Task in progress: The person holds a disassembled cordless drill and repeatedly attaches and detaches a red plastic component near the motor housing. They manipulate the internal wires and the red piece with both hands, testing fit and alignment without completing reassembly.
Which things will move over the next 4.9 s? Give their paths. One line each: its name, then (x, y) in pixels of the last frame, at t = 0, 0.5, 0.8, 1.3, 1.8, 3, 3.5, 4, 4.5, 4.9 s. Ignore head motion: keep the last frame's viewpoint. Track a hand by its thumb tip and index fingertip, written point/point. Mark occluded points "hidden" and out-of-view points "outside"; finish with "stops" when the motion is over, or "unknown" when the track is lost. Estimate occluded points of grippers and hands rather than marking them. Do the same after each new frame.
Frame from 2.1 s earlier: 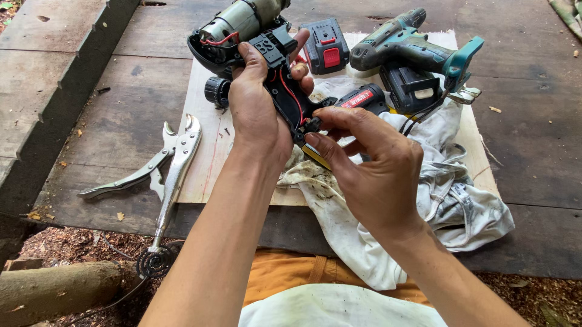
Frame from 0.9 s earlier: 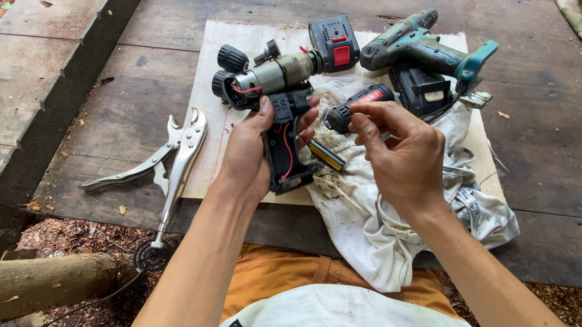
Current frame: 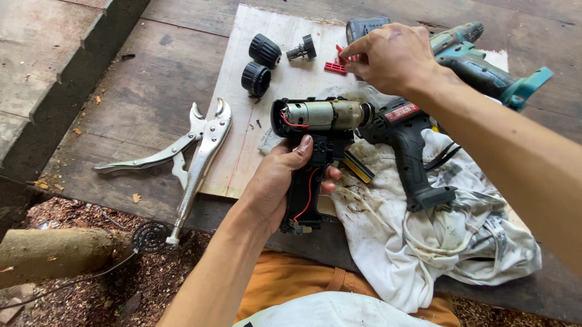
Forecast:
opened drill body with exposed motor: (316, 145) (311, 144) (307, 139) (309, 134) (320, 137) (328, 132) (336, 141) (317, 143) (338, 151) (334, 149)
red pronged plastic switch bar: (335, 68) (333, 73) (346, 69) (414, 89) (398, 129) (379, 136) (423, 109) (423, 76) (369, 112) (388, 81)
left hand: (311, 135)/(328, 138) (304, 135)/(324, 136) (299, 128)/(321, 137) (296, 125)/(324, 122) (317, 134)/(339, 137) (326, 128)/(342, 145) (334, 108)/(374, 153) (319, 123)/(330, 145) (360, 148)/(358, 152) (341, 136)/(341, 153)
right hand: (346, 65)/(343, 54) (341, 71)/(338, 65) (353, 64)/(352, 64) (413, 103)/(405, 100) (409, 134)/(392, 129) (389, 142)/(378, 138) (437, 118)/(419, 119) (438, 89)/(431, 82) (387, 117)/(384, 100) (404, 87)/(403, 75)

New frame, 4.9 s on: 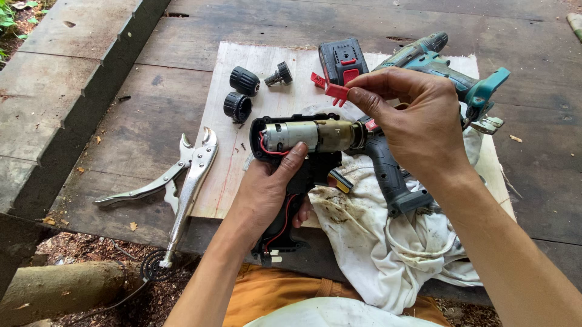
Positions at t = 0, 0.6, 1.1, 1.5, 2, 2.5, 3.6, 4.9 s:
opened drill body with exposed motor: (300, 159) (277, 152) (270, 153) (274, 153) (300, 147) (302, 138) (309, 130) (308, 128)
red pronged plastic switch bar: (336, 93) (337, 115) (337, 129) stops
red curved plastic slider: (317, 80) (317, 80) (310, 76) (314, 57) (331, 89) (327, 101) (334, 96) (342, 91)
left hand: (303, 146)/(310, 161) (274, 136)/(292, 149) (264, 137)/(291, 145) (273, 140)/(293, 146) (311, 147)/(321, 148) (322, 144)/(310, 126) (328, 146)/(308, 131) (327, 140)/(313, 125)
right hand: (350, 96)/(349, 85) (345, 119)/(336, 104) (316, 88)/(324, 74) (324, 61)/(322, 63) (352, 92)/(339, 80) (342, 104)/(339, 90) (357, 87)/(357, 82) (368, 87)/(363, 88)

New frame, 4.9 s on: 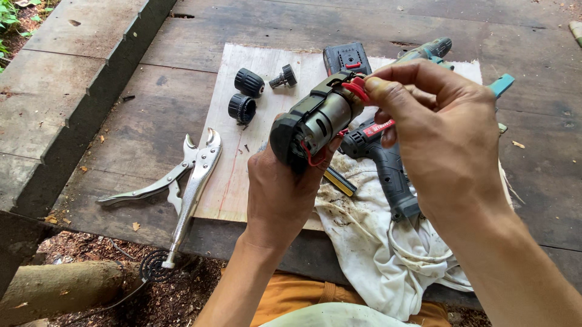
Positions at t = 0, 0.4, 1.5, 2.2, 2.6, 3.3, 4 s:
red curved plastic slider: (356, 89) (360, 86) (351, 92) (346, 93) (353, 99) (367, 86) (396, 75)
left hand: (333, 140)/(319, 124) (338, 144)/(319, 127) (338, 143)/(319, 128) (338, 143)/(319, 126) (336, 143)/(318, 127) (342, 142)/(322, 124) (337, 145)/(326, 135)
right hand: (376, 88)/(370, 88) (383, 77)/(371, 79) (369, 87)/(363, 79) (360, 89)/(359, 84) (367, 89)/(359, 87) (379, 80)/(372, 74) (412, 68)/(398, 70)

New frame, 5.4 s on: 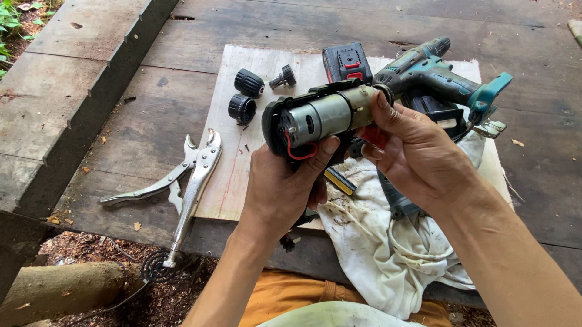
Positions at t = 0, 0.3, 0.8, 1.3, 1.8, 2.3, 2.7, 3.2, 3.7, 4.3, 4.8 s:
opened drill body with exposed motor: (318, 125) (318, 124) (319, 126) (320, 127) (316, 124) (320, 130) (319, 130) (304, 122) (301, 122) (304, 129) (295, 113)
red curved plastic slider: (373, 136) (373, 137) (374, 142) (377, 140) (375, 145) (378, 144) (375, 149) (392, 121) (384, 86) (342, 108) (354, 100)
left hand: (335, 143)/(334, 143) (334, 139)/(334, 142) (334, 140)/(336, 137) (332, 141)/(337, 141) (328, 137)/(336, 141) (333, 140)/(339, 137) (331, 141)/(338, 146) (321, 141)/(313, 128) (318, 138)/(313, 127) (329, 140)/(316, 121) (317, 128)/(311, 126)
right hand: (385, 102)/(365, 107) (378, 107)/(367, 109) (387, 101)/(364, 112) (389, 101)/(367, 112) (390, 98)/(359, 115) (386, 108)/(368, 113) (378, 104)/(354, 122) (402, 108)/(390, 97) (384, 90)/(380, 75) (344, 108)/(331, 94) (362, 99)/(344, 99)

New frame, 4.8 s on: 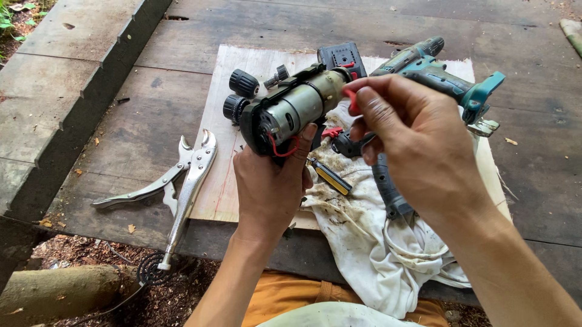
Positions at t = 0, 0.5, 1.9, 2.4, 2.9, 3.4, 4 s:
opened drill body with exposed motor: (293, 114) (295, 115) (300, 112) (303, 112) (301, 111) (319, 115) (329, 112)
red curved plastic slider: (352, 101) (339, 107) (361, 87) (367, 91) (373, 81) (409, 102) (410, 123)
left hand: (315, 129)/(309, 126) (316, 128)/(313, 133) (324, 128)/(321, 131) (326, 127)/(324, 131) (321, 126)/(324, 126) (336, 132)/(342, 127) (346, 126)/(345, 127)
right hand: (360, 100)/(342, 99) (344, 107)/(330, 99) (341, 92)/(345, 78) (344, 93)/(349, 75) (359, 91)/(358, 74) (399, 90)/(374, 102) (419, 74)/(388, 101)

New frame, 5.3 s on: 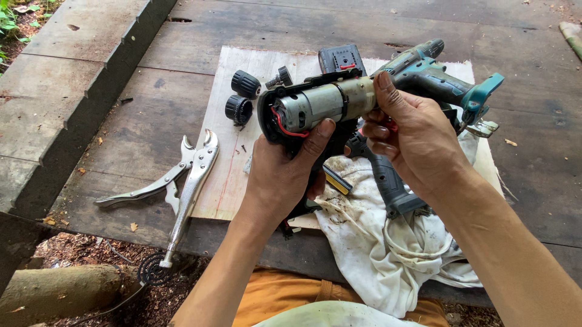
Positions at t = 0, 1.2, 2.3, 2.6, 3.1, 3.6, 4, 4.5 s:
red curved plastic slider: (392, 125) (409, 66) (353, 72) (335, 77) (334, 71) (327, 73) (332, 79) (352, 72)
left hand: (330, 125)/(336, 122) (327, 126)/(322, 119) (338, 131)/(327, 123) (337, 130)/(326, 125) (336, 126)/(322, 113) (336, 127)/(318, 119) stops
right hand: (389, 78)/(364, 112) (409, 73)/(385, 72) (355, 78)/(370, 71) (342, 93)/(350, 76) (351, 81)/(349, 59) (333, 91)/(337, 78) (336, 84)/(339, 62) (359, 81)/(355, 63)

